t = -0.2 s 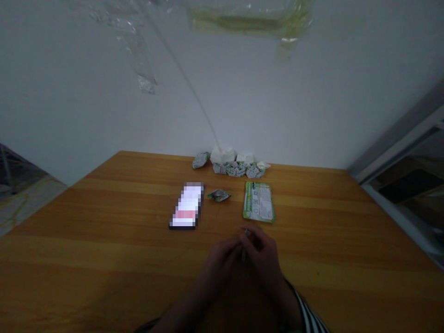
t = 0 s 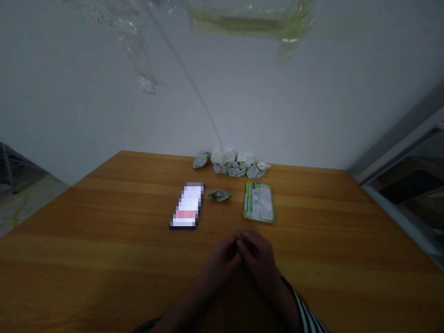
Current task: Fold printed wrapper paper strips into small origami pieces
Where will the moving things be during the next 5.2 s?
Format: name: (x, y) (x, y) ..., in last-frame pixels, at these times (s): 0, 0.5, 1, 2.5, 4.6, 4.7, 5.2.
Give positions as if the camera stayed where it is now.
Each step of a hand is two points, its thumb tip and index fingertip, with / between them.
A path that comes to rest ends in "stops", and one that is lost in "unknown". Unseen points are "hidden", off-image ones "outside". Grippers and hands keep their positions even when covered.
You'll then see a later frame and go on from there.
small folded printed paper boat: (240, 238) (240, 238) (234, 238) (235, 237) (237, 244) (235, 242) (235, 247)
left hand: (244, 250)/(250, 240) (236, 246)/(241, 231) (234, 237)/(230, 222) (224, 231)/(225, 236) (231, 250)/(239, 253) (230, 248)/(237, 253) (227, 249)/(231, 256)
right hand: (242, 241)/(238, 229) (246, 244)/(238, 239) (236, 243)/(238, 231) (246, 239)/(245, 240) (245, 246)/(237, 250) (246, 244)/(238, 244) (242, 245)/(237, 250)

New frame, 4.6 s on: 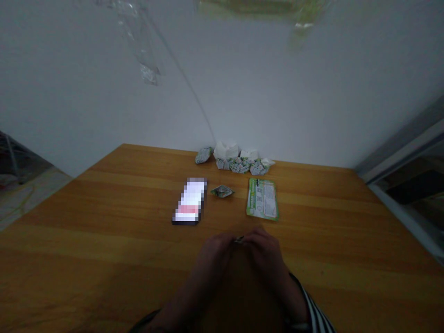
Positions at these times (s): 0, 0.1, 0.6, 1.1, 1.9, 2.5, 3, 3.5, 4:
small folded printed paper boat: (239, 240) (238, 239) (238, 243) (236, 240) (232, 234) (232, 234) (232, 234) (232, 234) hidden
green and white printed paper sheet: (262, 199) (262, 199) (262, 199) (262, 199) (262, 199) (262, 199) (261, 199) (262, 203) (232, 235)
left hand: (234, 247)/(242, 249) (233, 245)/(240, 250) (229, 245)/(233, 253) unknown
right hand: (248, 243)/(240, 246) (249, 241)/(241, 241) (245, 241)/(239, 246) (242, 251)/(234, 252) (249, 231)/(250, 212) (261, 215)/(256, 211) (262, 215)/(258, 211) (270, 215)/(263, 207) (252, 249)/(241, 240)

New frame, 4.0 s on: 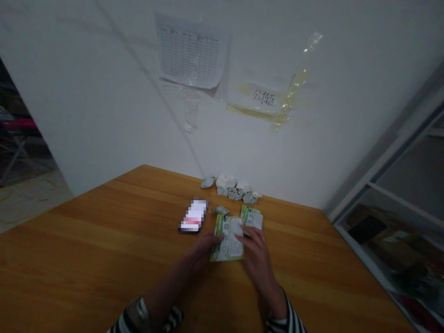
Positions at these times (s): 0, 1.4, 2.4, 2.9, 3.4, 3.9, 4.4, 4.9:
green and white printed paper sheet: (228, 238) (237, 236) (235, 250) (235, 252) (239, 244) (239, 248) (246, 246) (240, 236)
left hand: (227, 237)/(231, 237) (231, 233)/(238, 232) (231, 233)/(229, 245) (234, 240)/(232, 250) (234, 240)/(233, 250) (233, 240)/(229, 252) (238, 256)/(243, 241) (232, 235)/(233, 239)
right hand: (242, 249)/(235, 239) (246, 240)/(249, 251) (241, 243)/(240, 258) (241, 243)/(236, 251) (246, 240)/(240, 247) (247, 245)/(244, 232) (253, 243)/(247, 235) (241, 254)/(240, 242)

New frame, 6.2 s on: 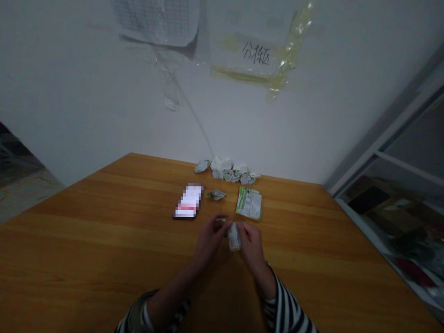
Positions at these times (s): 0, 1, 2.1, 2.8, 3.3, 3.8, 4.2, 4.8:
green and white printed paper sheet: (234, 236) (233, 229) (230, 232) (231, 235) (228, 238) (233, 223) (224, 228) (236, 222)
left hand: (232, 224)/(231, 221) (232, 226)/(229, 237) (230, 228)/(232, 224) (230, 226)/(226, 228) (229, 226)/(228, 229) (231, 226)/(234, 226) (223, 222)/(226, 227) (231, 225)/(234, 227)
right hand: (238, 224)/(234, 236) (243, 224)/(237, 216) (236, 230)/(236, 234) (235, 227)/(234, 233) (231, 230)/(233, 242) (231, 232)/(231, 237) (226, 240)/(224, 223) (236, 228)/(236, 232)

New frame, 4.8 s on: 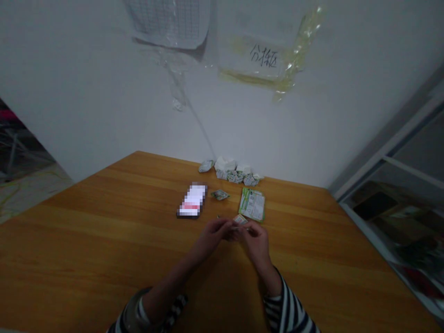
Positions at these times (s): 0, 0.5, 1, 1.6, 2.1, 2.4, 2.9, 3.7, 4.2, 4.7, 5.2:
left hand: (234, 225)/(236, 227) (231, 225)/(231, 224) (233, 226)/(232, 226) (235, 224)/(232, 223) (235, 228)/(238, 224) (236, 228)/(239, 225) (236, 227)/(236, 236) (237, 233)/(242, 226) unknown
right hand: (239, 228)/(239, 233) (237, 229)/(235, 227) (240, 223)/(239, 228) (242, 222)/(249, 211) (240, 223)/(244, 212) (240, 224)/(241, 219) (244, 226)/(244, 232) (242, 228)/(241, 233) (243, 228)/(243, 235) (244, 229)/(244, 233) (243, 226)/(244, 237)

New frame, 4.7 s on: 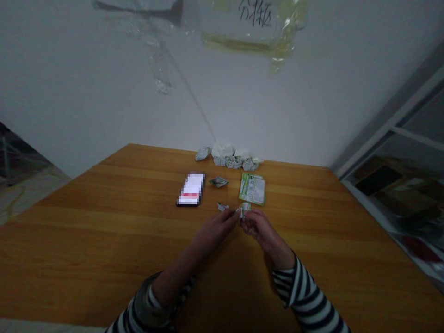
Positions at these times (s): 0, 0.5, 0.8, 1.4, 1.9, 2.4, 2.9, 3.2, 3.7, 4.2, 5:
green and white printed paper sheet: (244, 211) (246, 210) (237, 220) (236, 219) (238, 213) (243, 207) (235, 215) (235, 217) (236, 220) (233, 224) (238, 218)
left hand: (232, 226)/(241, 214) (236, 224)/(244, 211) (234, 214)/(235, 221) (234, 213)/(233, 220) (233, 212)/(230, 221) (238, 217)/(236, 223) (234, 212)/(232, 216) (232, 214)/(232, 222) (230, 218)/(231, 214) (232, 213)/(232, 228) (235, 221)/(235, 213)
right hand: (244, 213)/(244, 217) (243, 210)/(245, 221) (237, 221)/(236, 227) (234, 219)/(235, 226) (238, 213)/(240, 223) (248, 204)/(248, 212) (237, 216)/(239, 221) (239, 217)/(240, 225) (239, 217)/(239, 217) (237, 222)/(235, 224) (241, 211)/(241, 219)

